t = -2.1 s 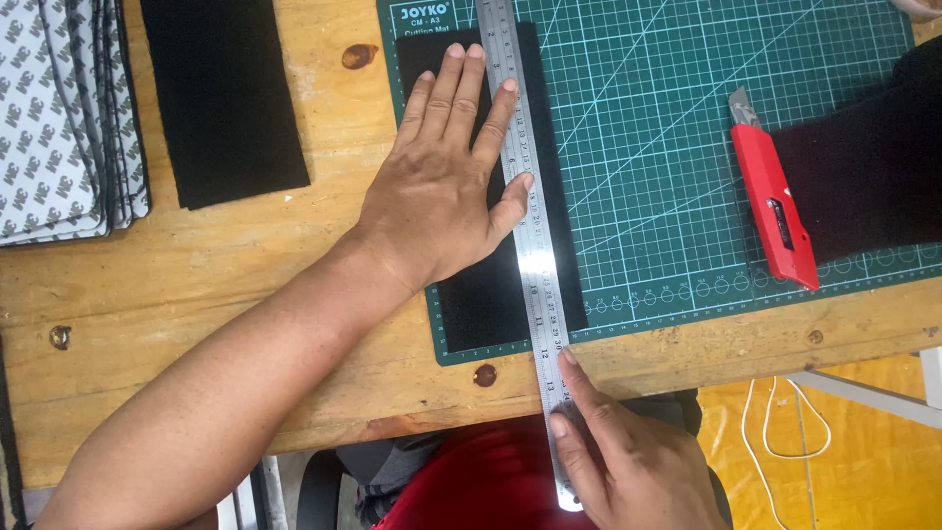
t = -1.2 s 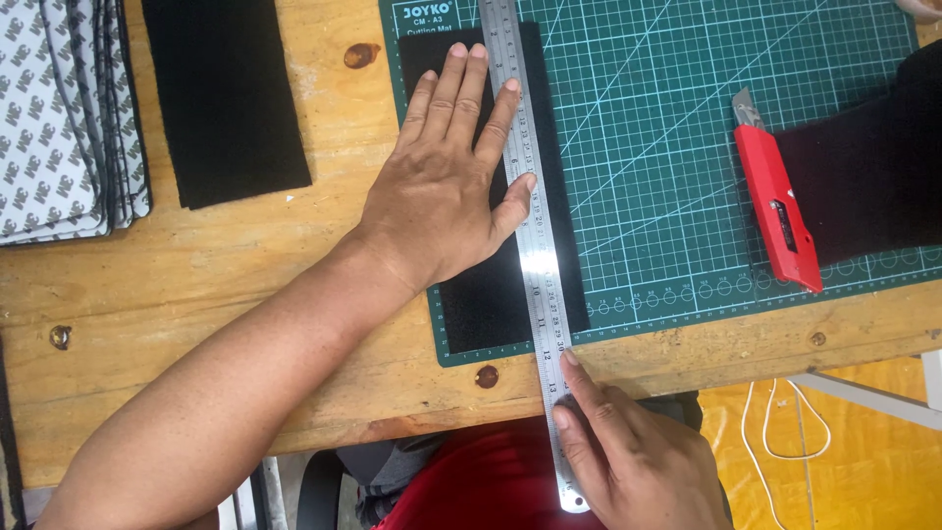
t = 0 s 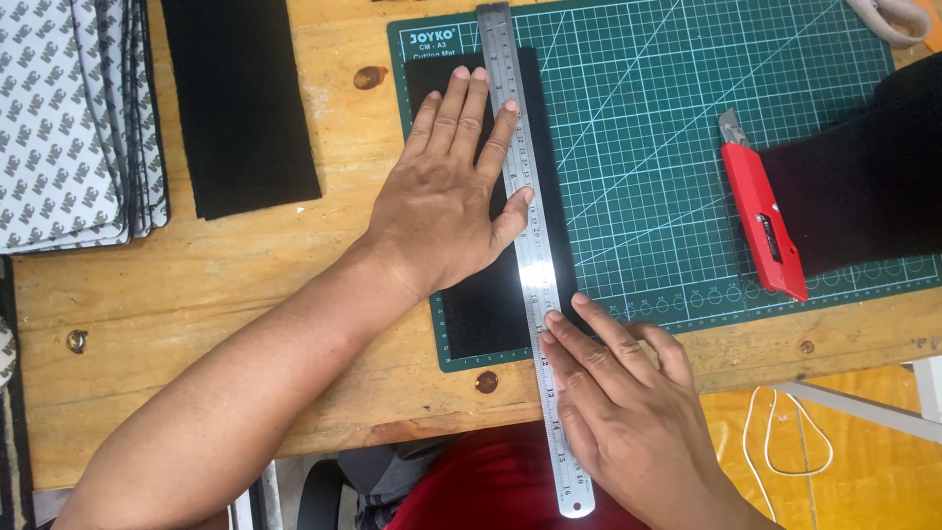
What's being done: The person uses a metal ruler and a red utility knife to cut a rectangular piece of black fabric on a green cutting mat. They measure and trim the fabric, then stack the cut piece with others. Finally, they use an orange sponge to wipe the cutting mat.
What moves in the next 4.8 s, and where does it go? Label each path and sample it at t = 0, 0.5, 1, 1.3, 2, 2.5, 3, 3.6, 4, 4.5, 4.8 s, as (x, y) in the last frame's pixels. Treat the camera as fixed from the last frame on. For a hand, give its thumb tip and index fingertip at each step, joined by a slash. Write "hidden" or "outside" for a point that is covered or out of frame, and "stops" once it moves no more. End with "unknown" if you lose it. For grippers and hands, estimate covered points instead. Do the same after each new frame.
red utility knife: (760, 211) (760, 211) (760, 211) (760, 211) (750, 198) (735, 162) (567, 116) (545, 107) (542, 106) stops
left hand: (531, 190)/(516, 100) (539, 190)/(522, 102) (540, 253)/(526, 104) (542, 258)/(525, 105) stops
right hand: (569, 383)/(544, 347) (565, 388)/(543, 342) (565, 384)/(546, 345) (565, 379)/(547, 345) (740, 246)/(787, 193) (746, 212)/(767, 134) (559, 163)/(579, 81) (541, 143)/(558, 70) (540, 139)/(556, 69) (531, 144)/(549, 66) (526, 147)/(545, 69)

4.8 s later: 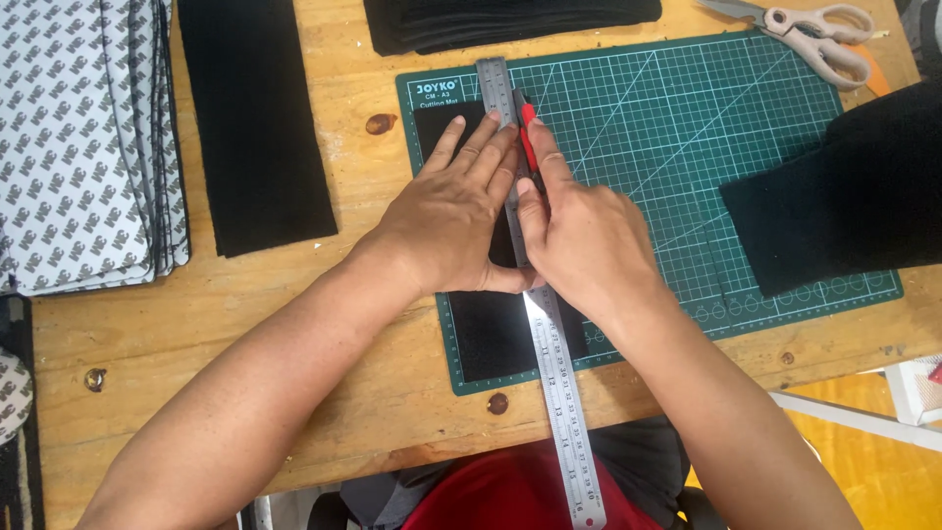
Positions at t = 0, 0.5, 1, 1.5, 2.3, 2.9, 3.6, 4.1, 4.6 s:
red utility knife: (533, 152) (534, 152) (534, 156) (548, 196) (535, 153) (531, 151) (530, 158) (535, 173) (538, 186)
right hand: (525, 186)/(539, 117) (526, 189)/(540, 120) (527, 201)/(540, 129) (543, 238)/(554, 166) (533, 185)/(545, 118) (529, 181)/(535, 108) (519, 197)/(535, 127) (523, 214)/(538, 141) (529, 233)/(543, 160)

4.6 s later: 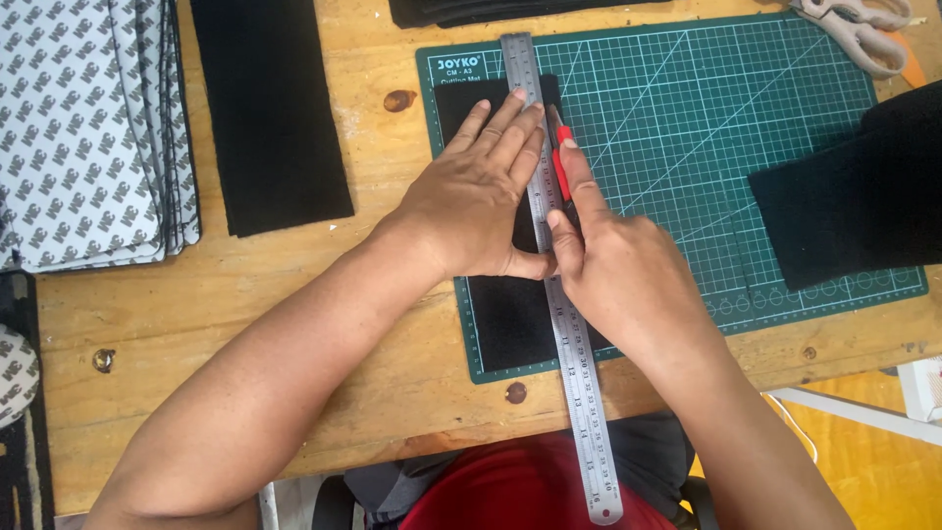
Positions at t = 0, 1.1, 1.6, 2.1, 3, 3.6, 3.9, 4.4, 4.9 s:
red utility knife: (565, 171) (574, 218) (581, 267) (602, 336) (569, 323) (580, 324) (586, 318) (619, 255) (585, 230)
left hand: (559, 276)/(547, 125) (566, 278)/(543, 126) (566, 275)/(543, 125) (561, 273)/(543, 126) (562, 275)/(537, 138) (541, 289)/(560, 190) (559, 286)/(553, 188) (565, 294)/(552, 189) (563, 294)/(551, 185)
right hand: (554, 220)/(570, 143) (559, 274)/(579, 191) (572, 326)/(586, 243) (583, 402)/(629, 343) (561, 393)/(591, 332) (568, 395)/(598, 325) (577, 391)/(609, 320) (607, 315)/(641, 220) (576, 277)/(595, 195)

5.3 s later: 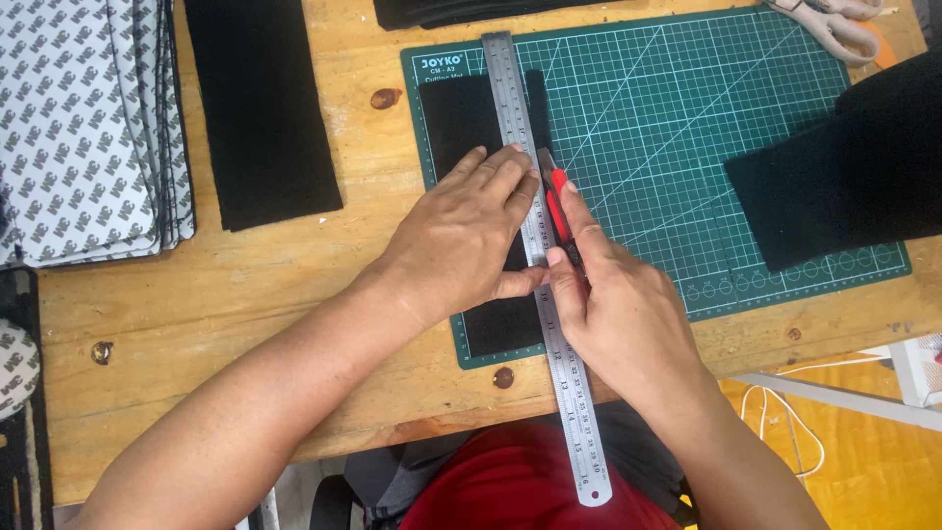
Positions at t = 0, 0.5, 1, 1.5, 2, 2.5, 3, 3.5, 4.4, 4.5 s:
red utility knife: (559, 215) (561, 221) (575, 280) (559, 196) (555, 198) (564, 236) (583, 299) (604, 350) (592, 262) (581, 258)
left hand: (546, 283)/(533, 175) (561, 278)/(535, 174) (555, 279)/(535, 173) (550, 281)/(535, 170) (546, 282)/(532, 172) (552, 281)/(536, 172) (552, 276)/(535, 173) (547, 282)/(533, 198) (555, 301)/(537, 193) (556, 301)/(536, 194)
right hand: (554, 261)/(564, 183) (554, 272)/(567, 193) (572, 339)/(579, 252) (554, 247)/(569, 158) (552, 245)/(559, 164) (558, 287)/(569, 203) (584, 356)/(589, 270) (588, 413)/(624, 336) (594, 307)/(602, 234) (586, 301)/(590, 228)

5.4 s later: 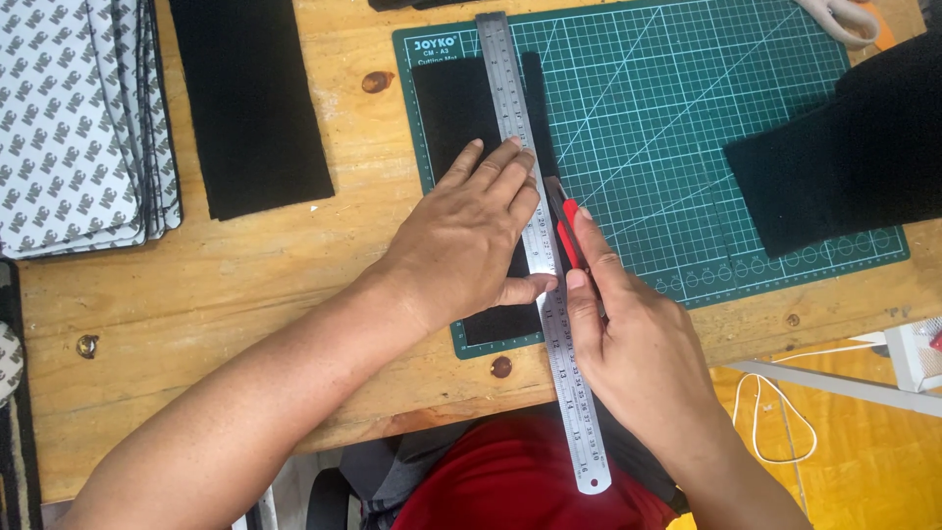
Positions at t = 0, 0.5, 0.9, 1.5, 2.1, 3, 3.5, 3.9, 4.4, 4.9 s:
red utility knife: (573, 243) (567, 243) (566, 267) (582, 335) (630, 349) (590, 313) (584, 307) (580, 320) (597, 373) (627, 377)
left hand: (554, 292)/(533, 183) (567, 288)/(536, 184) (554, 291)/(532, 180) (556, 285)/(530, 183) (550, 288)/(532, 193) (563, 312)/(535, 191) stops
right hand: (572, 284)/(575, 210) (563, 284)/(567, 204) (564, 320)/(568, 235) (577, 397)/(583, 308) (621, 405)/(656, 318) (587, 364)/(597, 279) (582, 353)/(590, 271) (577, 377)/(584, 290) (586, 439)/(595, 355) (626, 435)/(626, 342)

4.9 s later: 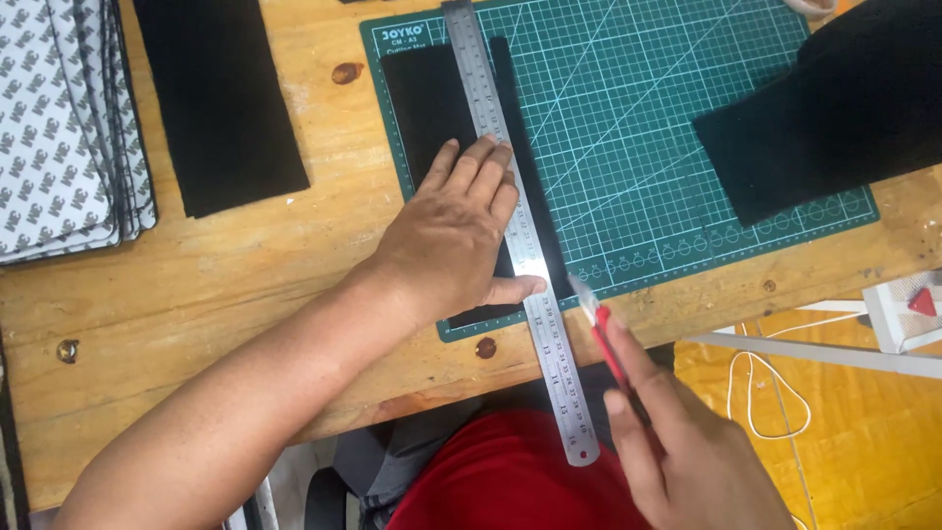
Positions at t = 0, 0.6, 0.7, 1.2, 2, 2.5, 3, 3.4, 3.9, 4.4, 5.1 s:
red utility knife: (609, 349) (565, 285) (564, 283) (558, 286) (580, 349) (586, 371) (585, 277) (547, 213) (542, 221) (562, 297) (553, 217)
right hand: (611, 405)/(607, 315) (562, 327)/(567, 247) (561, 326)/(565, 248) (554, 336)/(558, 254) (576, 415)/(579, 331) (584, 432)/(587, 351) (578, 320)/(584, 235) (544, 255)/(550, 174) (542, 260)/(543, 184) (562, 356)/(562, 268) (553, 258)/(554, 171)

